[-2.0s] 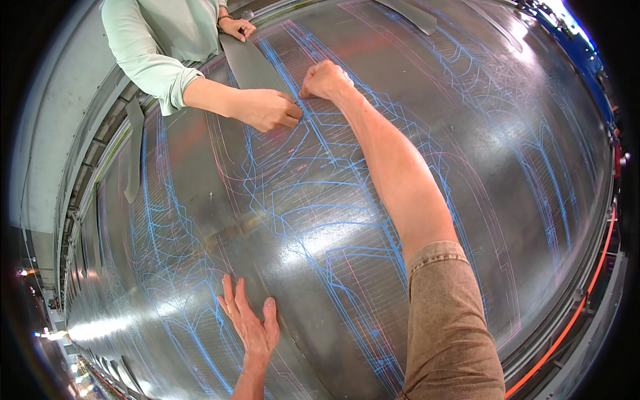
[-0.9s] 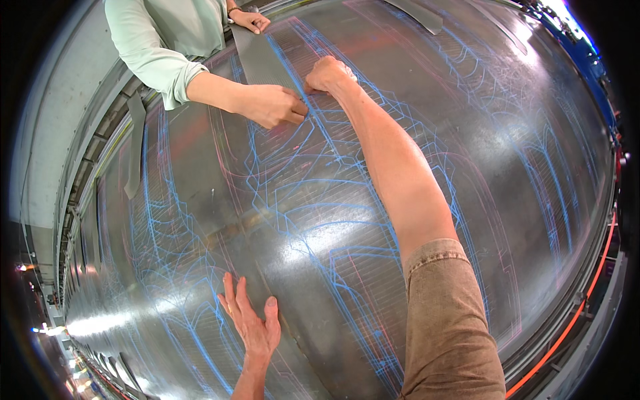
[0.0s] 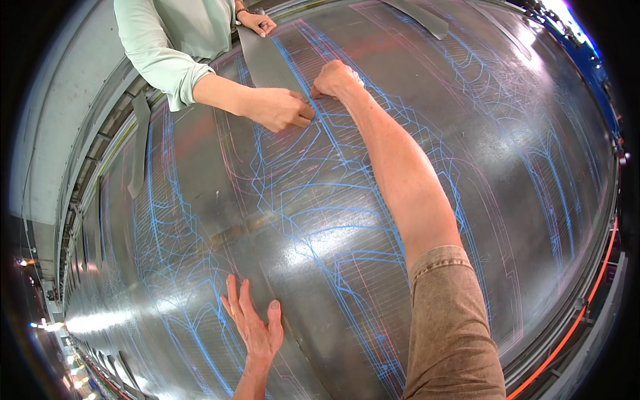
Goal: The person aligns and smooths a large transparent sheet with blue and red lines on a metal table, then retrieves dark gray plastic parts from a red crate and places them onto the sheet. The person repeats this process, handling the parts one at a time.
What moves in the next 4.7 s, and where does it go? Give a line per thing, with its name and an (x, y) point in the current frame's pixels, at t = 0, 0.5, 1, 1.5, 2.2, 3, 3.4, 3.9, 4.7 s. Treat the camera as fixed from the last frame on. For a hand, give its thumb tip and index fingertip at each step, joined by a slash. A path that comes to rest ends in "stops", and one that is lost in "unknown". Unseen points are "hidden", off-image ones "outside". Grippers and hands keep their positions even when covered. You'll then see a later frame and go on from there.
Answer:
right hand: (313, 97)/(327, 83) (315, 93)/(327, 88) (314, 94)/(327, 87) (313, 95)/(326, 86) (314, 96)/(326, 84) (319, 79)/(313, 57) (326, 74)/(335, 53) (331, 75)/(333, 56) (328, 76)/(330, 63)

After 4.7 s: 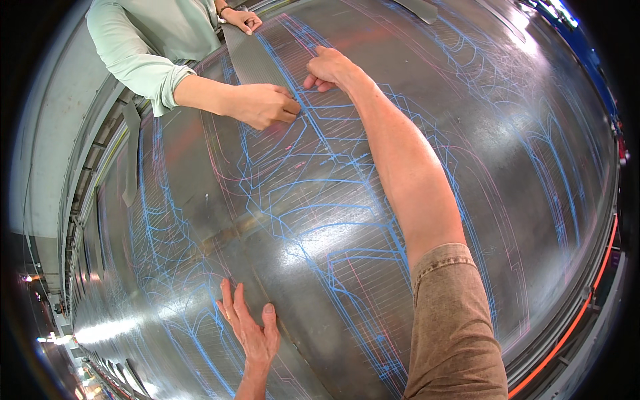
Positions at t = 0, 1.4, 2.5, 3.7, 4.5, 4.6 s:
right hand: (314, 68)/(316, 55) (315, 71)/(315, 63) (311, 82)/(307, 64) (326, 79)/(322, 63) (377, 90)/(387, 72) (377, 90)/(388, 72)

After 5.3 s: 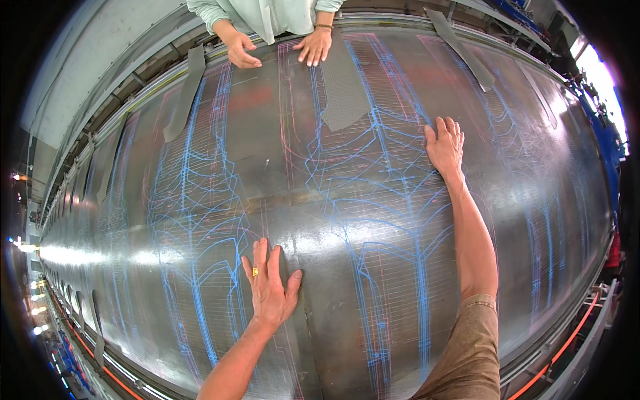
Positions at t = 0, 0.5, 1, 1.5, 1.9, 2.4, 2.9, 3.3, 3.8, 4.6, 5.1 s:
gray fabric strip: (343, 82) (343, 82) (324, 74) (327, 77) (336, 78) (338, 80) (340, 73) stops
right hand: (428, 129)/(441, 117) (404, 122)/(405, 100) (345, 128)/(339, 121) (342, 121)/(334, 113) (347, 116)/(343, 108) (361, 107)/(356, 97) (382, 108)/(380, 101) (405, 131)/(408, 121) (401, 134)/(405, 125) (399, 133)/(402, 123) (397, 126)/(396, 118)

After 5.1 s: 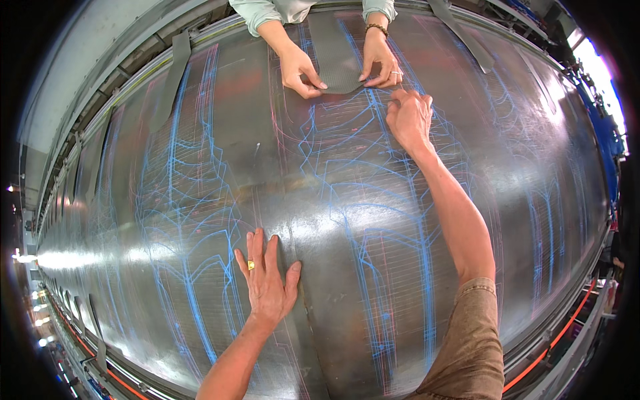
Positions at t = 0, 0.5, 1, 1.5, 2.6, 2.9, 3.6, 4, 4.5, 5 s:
right hand: (395, 106)/(394, 97) (388, 112)/(389, 104) (388, 113)/(389, 104) (387, 112)/(388, 105) (405, 394)/(427, 382) (413, 395)/(431, 384) (416, 392)/(429, 383) outside/(418, 391) (507, 359)/(514, 352) (521, 336)/(529, 327)

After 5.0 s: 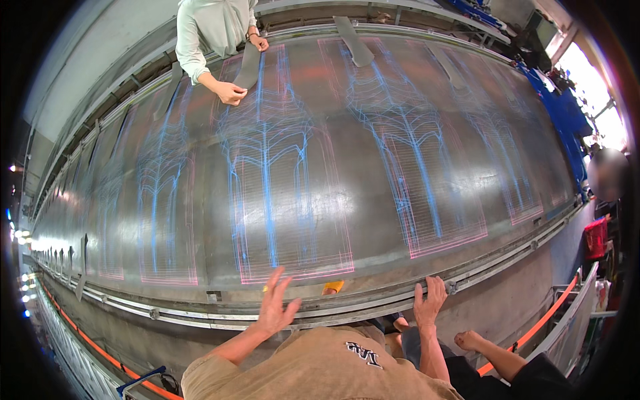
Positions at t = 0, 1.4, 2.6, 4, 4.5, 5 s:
left hand: (298, 301)/(290, 278) (387, 287)/(377, 273) (505, 286)/(506, 277) unknown
right hand: (418, 288)/(428, 279) (468, 259)/(470, 255) (494, 301)/(492, 297) (560, 266)/(558, 268) (552, 271)/(550, 274) (586, 251)/(584, 251)

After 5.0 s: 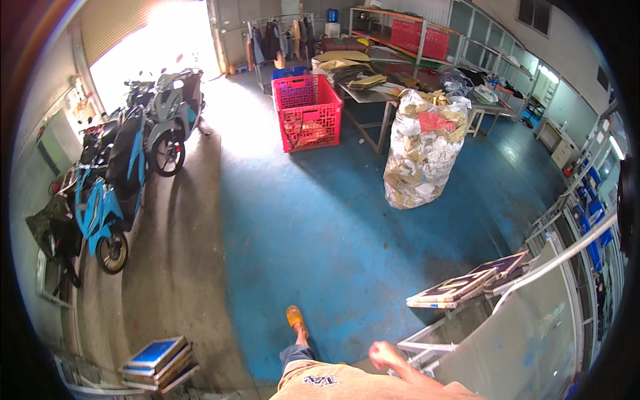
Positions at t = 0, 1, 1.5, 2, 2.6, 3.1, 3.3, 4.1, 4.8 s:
black scissors: hidden hidden hidden hidden (347, 81) (351, 80) (356, 76) (372, 87) (360, 73)
left hand: (273, 383)/(272, 388) (296, 200)/(295, 205) (303, 150)/(303, 152) (303, 114)/(303, 121) (312, 98)/(311, 101) (331, 80)/(331, 82) (333, 85)/(331, 87) (335, 83)/(330, 85) (339, 76)/(337, 80)
right hand: (370, 353)/(369, 356) (377, 210)/(378, 215) (352, 144)/(352, 144) (349, 107)/(348, 109) (345, 77)/(347, 80) (350, 78)/(353, 79) (355, 75)/(356, 77) (371, 93)/(372, 94) (346, 83)/(348, 85)

